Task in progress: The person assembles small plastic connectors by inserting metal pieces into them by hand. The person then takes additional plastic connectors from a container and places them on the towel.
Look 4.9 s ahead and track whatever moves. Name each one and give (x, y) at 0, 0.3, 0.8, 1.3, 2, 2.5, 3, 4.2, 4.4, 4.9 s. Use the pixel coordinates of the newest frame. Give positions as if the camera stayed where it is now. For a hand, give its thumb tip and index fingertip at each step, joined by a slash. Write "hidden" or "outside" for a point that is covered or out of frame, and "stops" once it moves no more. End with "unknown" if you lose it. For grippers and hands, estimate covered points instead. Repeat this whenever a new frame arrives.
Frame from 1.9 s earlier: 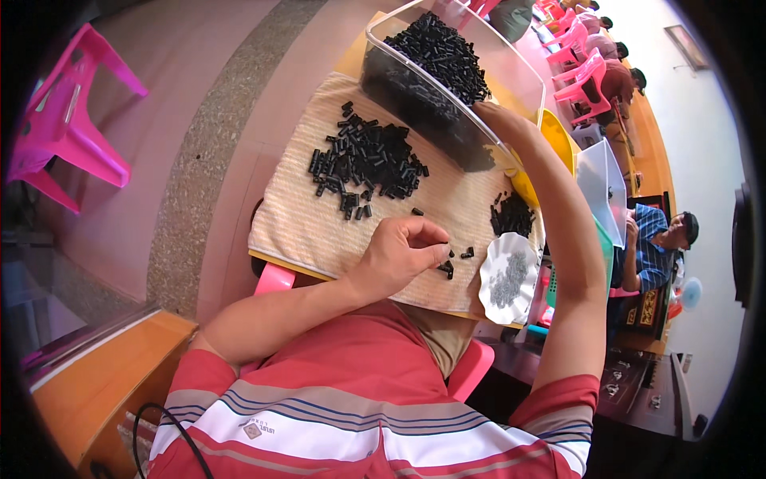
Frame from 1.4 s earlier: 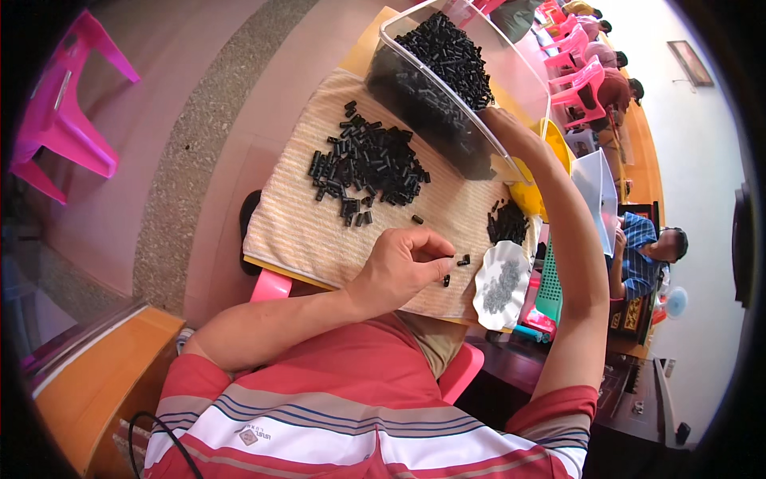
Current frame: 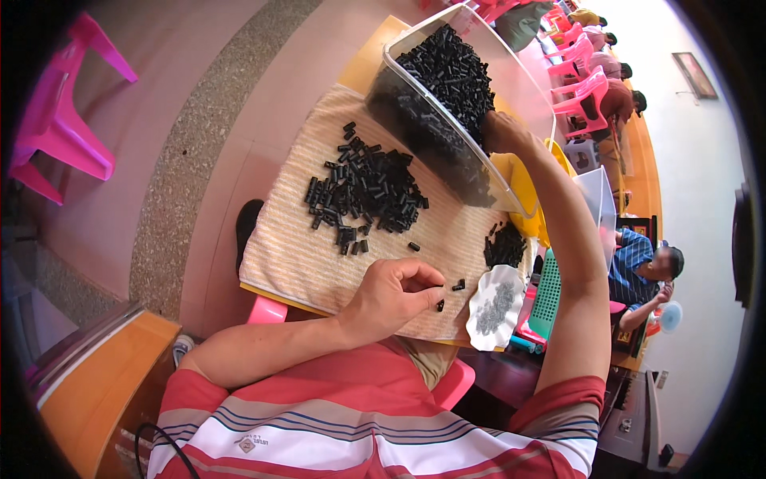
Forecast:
small black plastic connector: hidden hidden hidden hidden (488, 249) (448, 285) (442, 293) stops
left hand: (441, 292)/(440, 284) (442, 291)/(441, 283) (443, 288)/(443, 282) (438, 289)/(439, 282) (439, 285)/(442, 277) (442, 297)/(435, 281) (439, 299)/(433, 282) (437, 308)/(429, 295) stops
right hand: (487, 145)/(489, 137) (488, 142)/(490, 135) (493, 141)/(493, 139) (504, 129)/(500, 126) (491, 252)/(494, 247) (451, 286)/(453, 281) (447, 296)/(448, 291) (442, 301)/(440, 289) (441, 302)/(442, 289) (422, 301)/(442, 285)

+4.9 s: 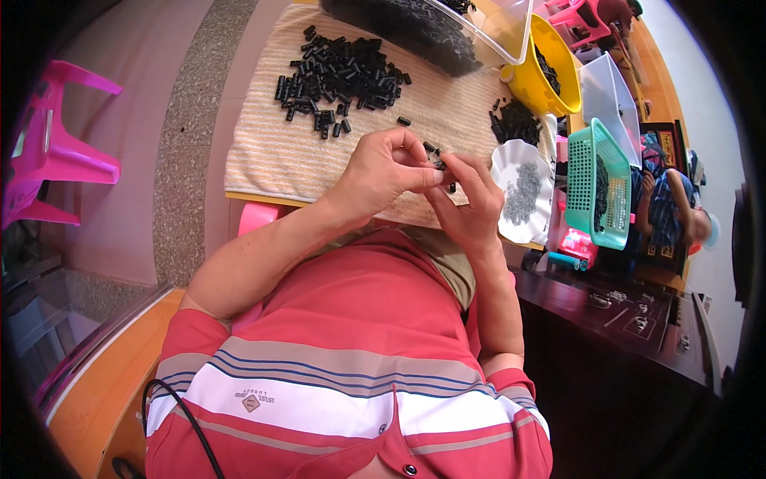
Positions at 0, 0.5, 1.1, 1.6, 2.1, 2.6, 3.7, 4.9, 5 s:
small black plastic connector: (440, 166) (506, 140) (572, 118) hidden hidden hidden hidden hidden hidden
small group of black plastic connectors: (433, 152) (433, 152) (433, 152) (433, 152) (433, 152) (433, 152) (440, 171) (413, 141) (414, 142)
left hand: (438, 174)/(428, 164) (433, 179)/(423, 171) (436, 173)/(427, 171) (433, 176)/(425, 174) (434, 171)/(429, 168) (435, 179)/(429, 176) (425, 235)/(423, 231) (420, 243)/(419, 238) (420, 245)/(419, 239)
right hand: (427, 182)/(442, 154) (426, 183)/(437, 168) (555, 116)/(578, 108) (556, 100)/(561, 94) (475, 189)/(478, 175) (493, 200)/(488, 181) (460, 178)/(462, 158) (428, 185)/(439, 146) (425, 190)/(438, 149)

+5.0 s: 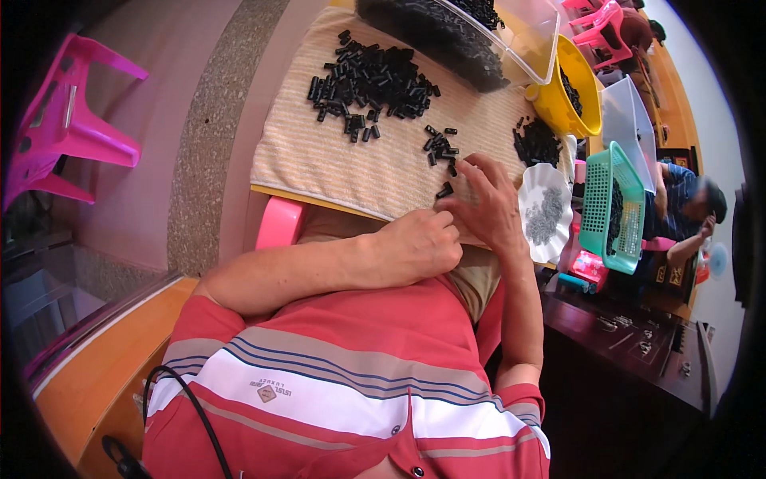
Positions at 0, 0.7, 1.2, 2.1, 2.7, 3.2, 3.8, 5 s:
small group of black plastic connectors: (443, 153) (422, 124) (400, 90) hidden hidden hidden hidden hidden
left hand: (438, 255)/(437, 249) (437, 254)/(436, 249) (435, 255)/(439, 249) (429, 258)/(443, 247) (436, 255)/(447, 245) (436, 257)/(445, 248) (438, 257)/(448, 247) (470, 227)/(456, 218)
right hand: (446, 202)/(462, 163) (416, 143)/(436, 109) (395, 118)/(412, 78) (452, 62)/(463, 36) (489, 68)/(477, 57) (478, 56)/(474, 43) (483, 68)/(478, 68) (484, 43)/(484, 43)

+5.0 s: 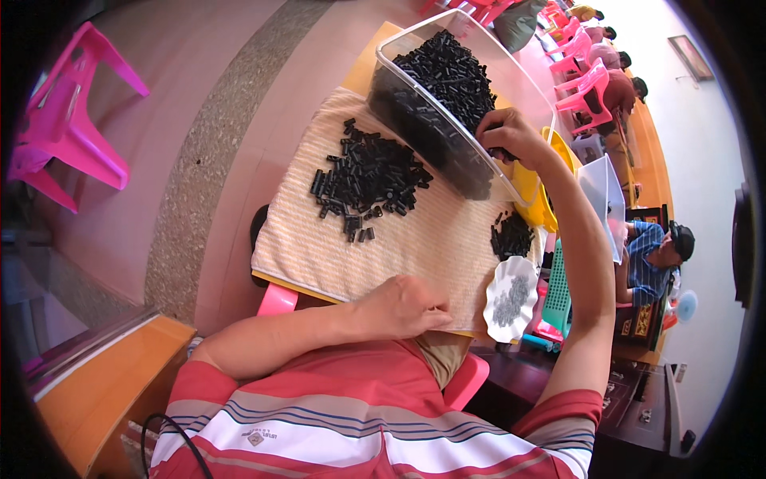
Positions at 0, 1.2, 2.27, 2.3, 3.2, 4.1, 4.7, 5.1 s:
handful of black plastic connectors: (499, 151) (442, 242) (445, 255) stops
left hand: (445, 320)/(433, 310) (430, 298)/(425, 289) (411, 266)/(415, 254) (410, 265)/(414, 253) (419, 275)/(423, 272) (422, 284)/(423, 278) (421, 277)/(417, 278) (427, 281)/(425, 275)
right hand: (478, 142)/(478, 141) (432, 237)/(437, 232) (454, 253)/(463, 237) (454, 255)/(463, 238) (485, 176)/(486, 170) (473, 180)/(465, 170) (480, 172)/(475, 164) (472, 144)/(481, 142)

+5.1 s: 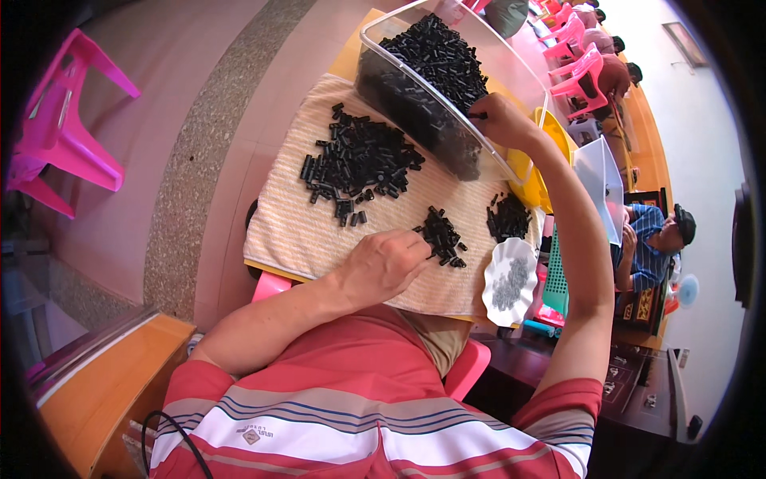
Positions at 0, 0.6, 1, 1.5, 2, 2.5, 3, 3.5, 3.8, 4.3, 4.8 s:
handful of black plastic connectors: (442, 236) (442, 236) (442, 236) (425, 242) (433, 234) stops
handful of black plastic connectors: (481, 116) (521, 164) (441, 224) (434, 226) (436, 229) stops
left hand: (423, 264)/(420, 258) (420, 255)/(418, 242) (417, 258)/(422, 225) (416, 258)/(422, 219) (414, 255)/(419, 220) (410, 246)/(417, 216) (406, 241)/(413, 214) (405, 244)/(415, 216) (409, 247)/(415, 220) (406, 244)/(410, 221) (399, 238)/(403, 221)
right hand: (463, 125)/(472, 123) (498, 169)/(495, 168) (432, 223)/(438, 220) (429, 231)/(433, 219) (437, 235)/(445, 224) (430, 272)/(449, 251) (437, 253)/(449, 239) (448, 258)/(458, 250) (464, 269)/(474, 264) (455, 291)/(462, 289) (427, 313)/(434, 308)

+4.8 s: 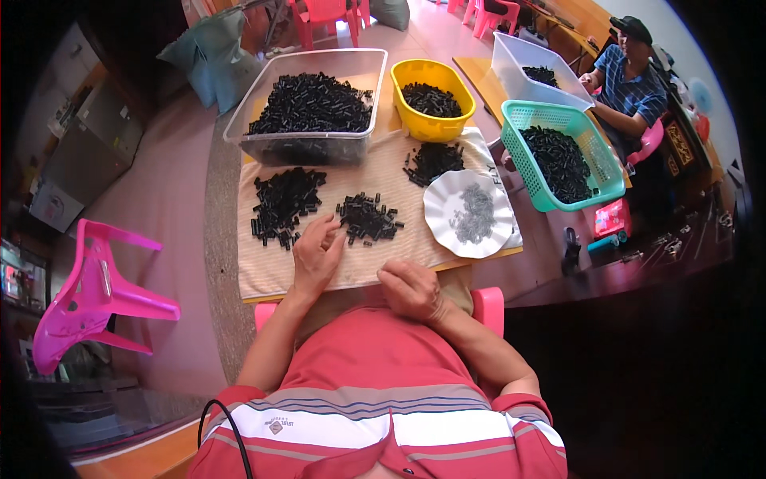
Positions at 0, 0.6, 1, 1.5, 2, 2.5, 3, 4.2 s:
left hand: (342, 237)/(336, 223) (342, 260)/(339, 256) (345, 259)/(342, 254) (353, 260)/(348, 254) (327, 292)/(301, 277) outside outside outside

